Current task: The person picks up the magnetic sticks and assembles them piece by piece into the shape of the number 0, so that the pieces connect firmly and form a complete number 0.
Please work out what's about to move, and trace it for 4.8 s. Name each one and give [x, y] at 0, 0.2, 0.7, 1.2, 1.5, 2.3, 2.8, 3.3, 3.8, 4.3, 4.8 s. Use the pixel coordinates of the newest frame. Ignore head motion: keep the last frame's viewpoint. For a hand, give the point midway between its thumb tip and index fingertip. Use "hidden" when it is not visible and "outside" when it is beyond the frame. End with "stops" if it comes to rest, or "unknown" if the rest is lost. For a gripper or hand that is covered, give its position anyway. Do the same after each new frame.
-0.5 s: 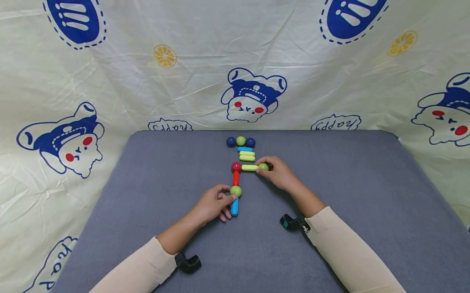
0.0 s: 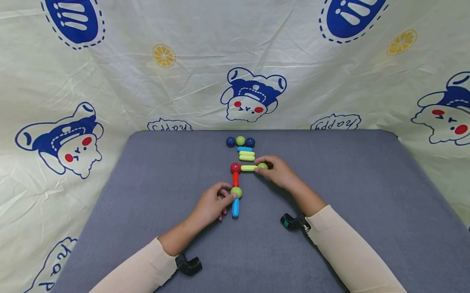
dark blue magnetic ball: [250, 142] [250, 142] [250, 142] [250, 142] [250, 142] [252, 139] [253, 143] [251, 166] [249, 191] [243, 213] [235, 222]
right hand: [263, 166] [263, 162] [264, 146] [258, 139] [258, 139] [259, 138] [260, 143] [259, 165] [255, 190] [248, 211] [240, 219]

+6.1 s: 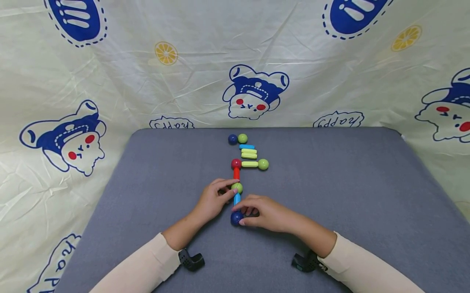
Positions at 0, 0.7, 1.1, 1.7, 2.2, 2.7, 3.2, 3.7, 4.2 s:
yellow-green magnetic stick: [249, 155] [249, 155] [249, 155] [248, 155] [248, 155] [248, 156] [250, 153] [254, 163] [252, 183]
right hand: [245, 215] [258, 174] [261, 158] [260, 154] [258, 155] [258, 156] [261, 154] [263, 163] [263, 183]

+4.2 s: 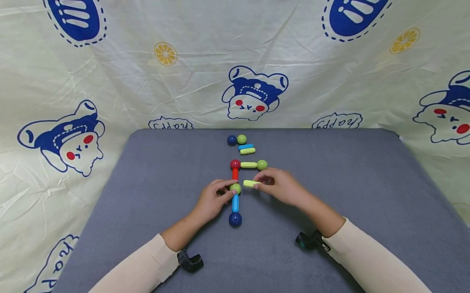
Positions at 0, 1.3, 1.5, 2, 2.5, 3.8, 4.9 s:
yellow-green magnetic stick: [251, 184] [250, 219] stops
left hand: [245, 186] [245, 186] [245, 186] [245, 186] [245, 203] [246, 216] [246, 216]
right hand: [262, 184] [261, 219] [260, 219] [260, 219] [260, 219] [262, 159] [249, 138]

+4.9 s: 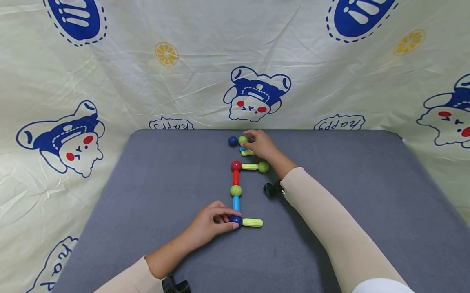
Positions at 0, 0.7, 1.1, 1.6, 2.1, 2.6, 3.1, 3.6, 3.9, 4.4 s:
green magnetic ball: [243, 141] [244, 140] [247, 135] [251, 144] [258, 162] [269, 183] [270, 206] [268, 216] stops
right hand: [251, 139] [251, 138] [254, 134] [258, 143] [265, 161] [276, 181] [277, 204] [275, 214] stops

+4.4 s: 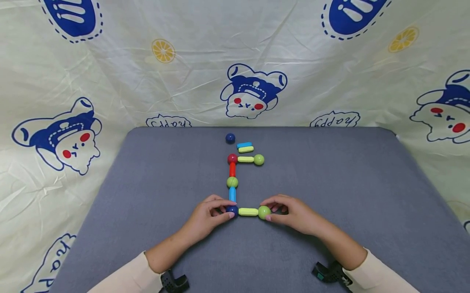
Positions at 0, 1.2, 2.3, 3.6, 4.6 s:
yellow-green magnetic stick: [246, 149] [246, 149] [246, 149] [247, 147] [258, 160]
right hand: [271, 210] [271, 179] [261, 149] [256, 148] [267, 159]

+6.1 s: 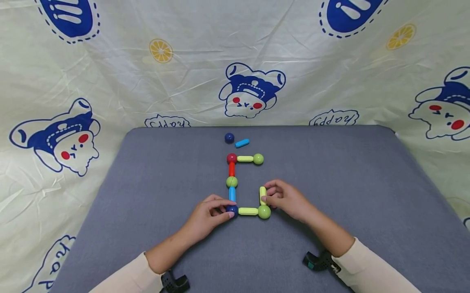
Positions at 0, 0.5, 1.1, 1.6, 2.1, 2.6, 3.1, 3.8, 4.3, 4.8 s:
right hand: [270, 192] [270, 195] [271, 200] [270, 200] [270, 201] [270, 201] [272, 206] [272, 210] stops

